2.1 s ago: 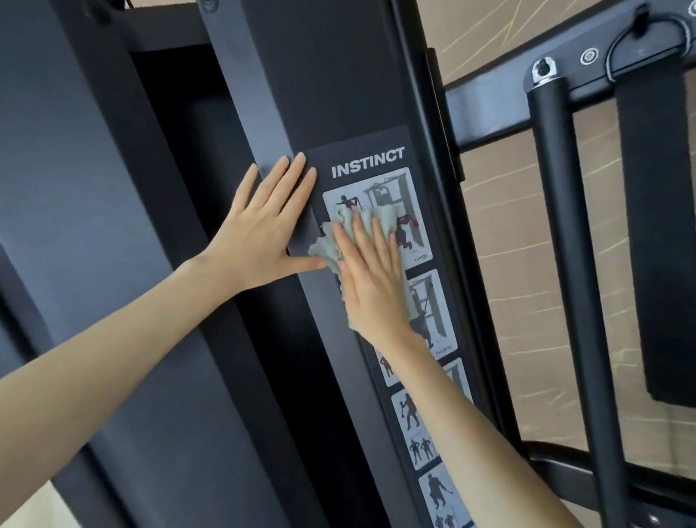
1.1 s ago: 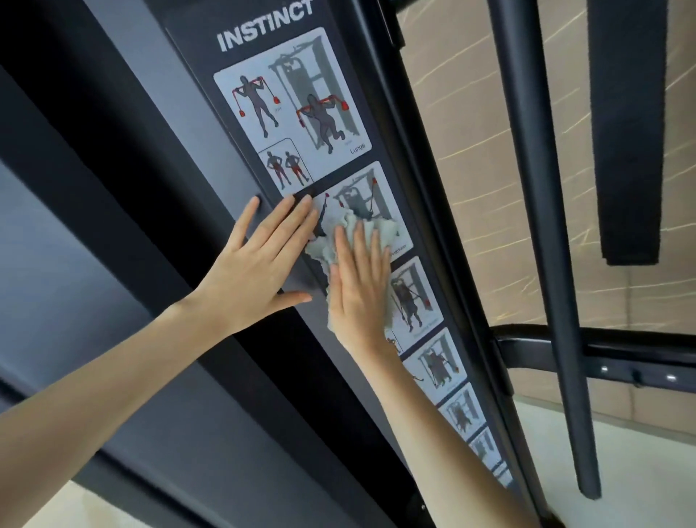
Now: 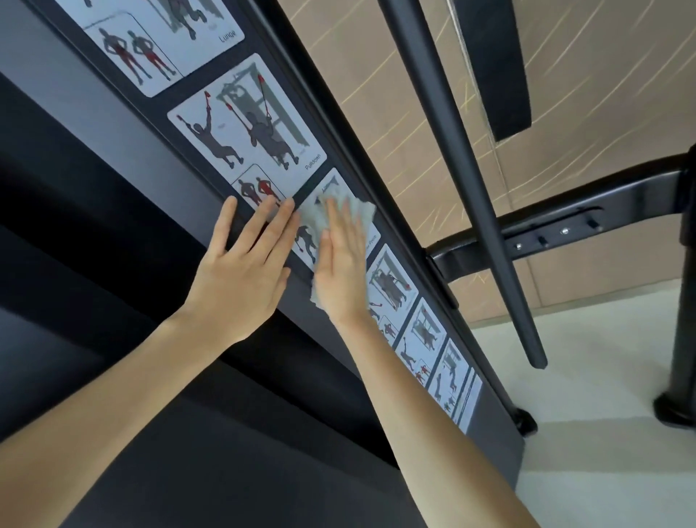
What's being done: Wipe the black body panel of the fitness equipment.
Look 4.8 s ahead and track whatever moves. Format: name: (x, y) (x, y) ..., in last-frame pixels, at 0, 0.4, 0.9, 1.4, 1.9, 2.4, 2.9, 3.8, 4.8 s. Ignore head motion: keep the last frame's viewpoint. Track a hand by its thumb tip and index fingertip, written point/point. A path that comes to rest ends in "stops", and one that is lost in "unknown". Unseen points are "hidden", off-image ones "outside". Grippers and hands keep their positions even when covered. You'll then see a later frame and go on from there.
light green cleaning cloth: (343, 237) (374, 258) (405, 298) (423, 353) (434, 333) (446, 359) (474, 392) (480, 401) (511, 439)
left hand: (284, 258)/(287, 207) (311, 277)/(314, 228) (328, 308)/(334, 263) (362, 345)/(370, 306) (396, 356)/(395, 324) (425, 394)/(425, 368) (437, 404)/(441, 381) (470, 428)/(469, 406) (477, 438)/(481, 419)
right hand: (326, 229)/(329, 197) (363, 252)/(372, 228) (400, 286)/(408, 265) (422, 348)/(429, 325) (430, 335)/(431, 308) (440, 362)/(444, 338) (470, 395)/(471, 372) (478, 405)/(476, 383) (509, 436)/(510, 421)

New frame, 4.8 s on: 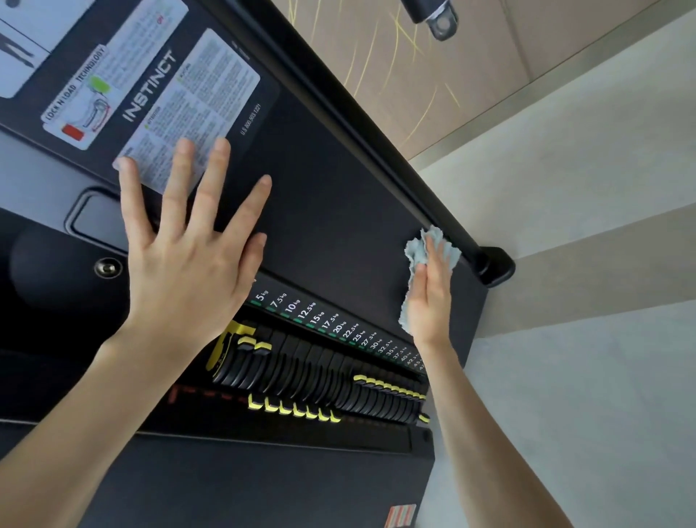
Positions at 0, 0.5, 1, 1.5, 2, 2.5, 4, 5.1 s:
light green cleaning cloth: (428, 265) (346, 220) (411, 262) (468, 318) (373, 248) outside hidden hidden
left hand: (252, 222)/(252, 167) (203, 236)/(211, 158) (293, 249)/(290, 201) (297, 252)/(298, 203) (159, 210)/(141, 137) outside unknown
right hand: (424, 261)/(425, 232) (329, 222)/(334, 180) (405, 263)/(406, 233) (465, 304)/(474, 286) (358, 249)/(376, 216) outside unknown

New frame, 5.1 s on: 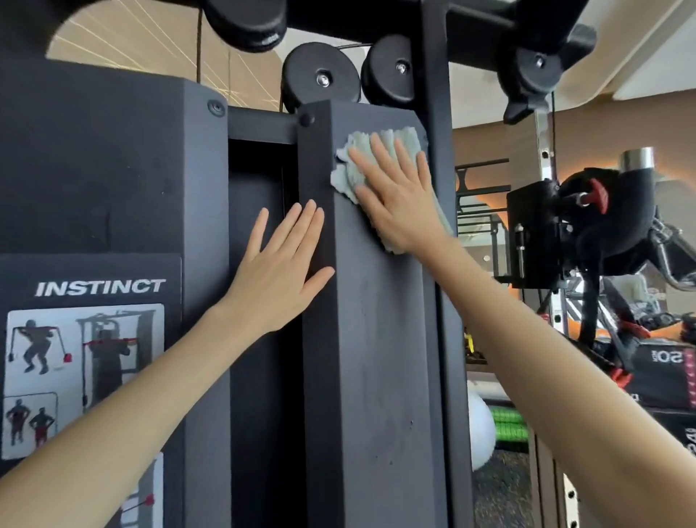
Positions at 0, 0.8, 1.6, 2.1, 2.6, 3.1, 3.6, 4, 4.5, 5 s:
light green cleaning cloth: (386, 174) (360, 132) (382, 358) (386, 342) (388, 329) (387, 412) (387, 446) (392, 463) (396, 509) outside
left hand: (328, 265)/(311, 212) (325, 282)/(307, 225) (322, 356)/(314, 297) (301, 369)/(317, 309) (328, 411)/(327, 351) (327, 419)/(326, 359) (328, 419)/(335, 358) (332, 453)/(353, 397) (342, 518)/(367, 462) outside
right hand: (362, 181)/(355, 146) (337, 132)/(323, 103) (359, 379)/(342, 345) (362, 354)/(354, 318) (362, 339)/(350, 306) (363, 429)/(344, 394) (364, 448)/(375, 409) (376, 461)/(400, 426) (376, 503)/(404, 471) outside

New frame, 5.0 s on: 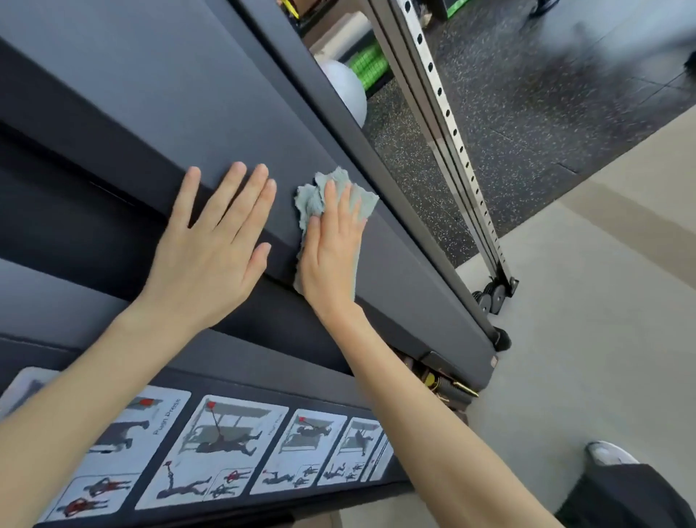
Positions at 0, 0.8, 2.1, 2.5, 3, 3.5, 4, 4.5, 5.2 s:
light green cleaning cloth: (332, 216) (341, 217) (407, 278) (438, 310) (454, 325) (457, 329) (463, 337) (482, 352) (466, 336)
left hand: (265, 232)/(266, 170) (309, 254)/(314, 208) (388, 301)/(384, 274) (408, 329)/(406, 304) (420, 332)/(423, 311) (438, 343)/(443, 323) (449, 347)/(454, 327) (452, 353)/(455, 332) (452, 357)/(455, 333)
right hand: (318, 215)/(330, 183) (332, 225)/(338, 194) (400, 284)/(401, 254) (427, 315)/(427, 286) (448, 326)/(446, 307) (451, 333)/(449, 314) (460, 341)/(457, 323) (478, 351)/(485, 337) (460, 338)/(461, 320)

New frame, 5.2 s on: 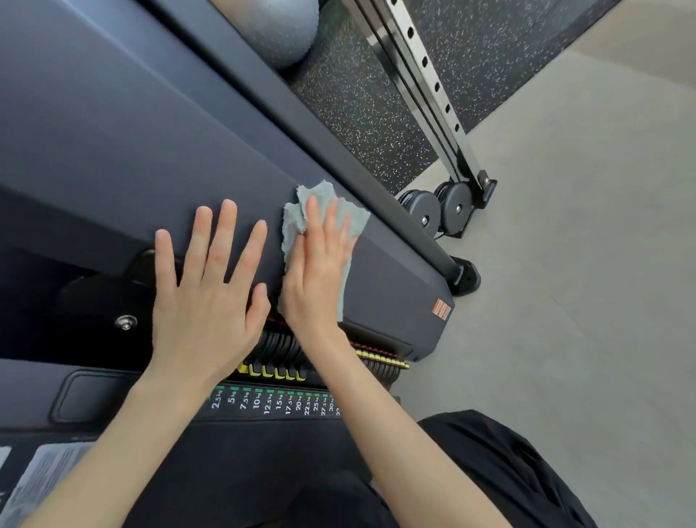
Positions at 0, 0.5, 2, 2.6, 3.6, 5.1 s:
light green cleaning cloth: (321, 234) (337, 238) hidden hidden hidden hidden
left hand: (256, 275)/(254, 212) (136, 230)/(104, 155) unknown
right hand: (303, 237)/(311, 199) (328, 239)/(336, 203) unknown

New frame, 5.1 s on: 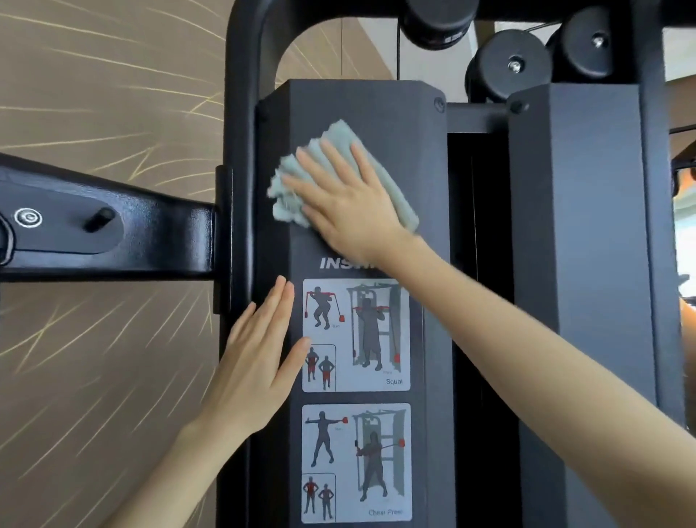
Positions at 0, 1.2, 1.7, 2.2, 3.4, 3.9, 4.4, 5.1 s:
light green cleaning cloth: (337, 183) (362, 168) (357, 291) (363, 272) (373, 299) (362, 401) outside outside
left hand: (310, 337)/(293, 280) (319, 371)/(289, 308) (311, 392)/(288, 330) (311, 413)/(289, 358) outside/(288, 474) outside outside outside
right hand: (309, 200)/(295, 175) (327, 171)/(314, 146) (330, 317)/(307, 288) (336, 294)/(317, 258) (342, 319)/(327, 282) (352, 433)/(320, 402) outside outside

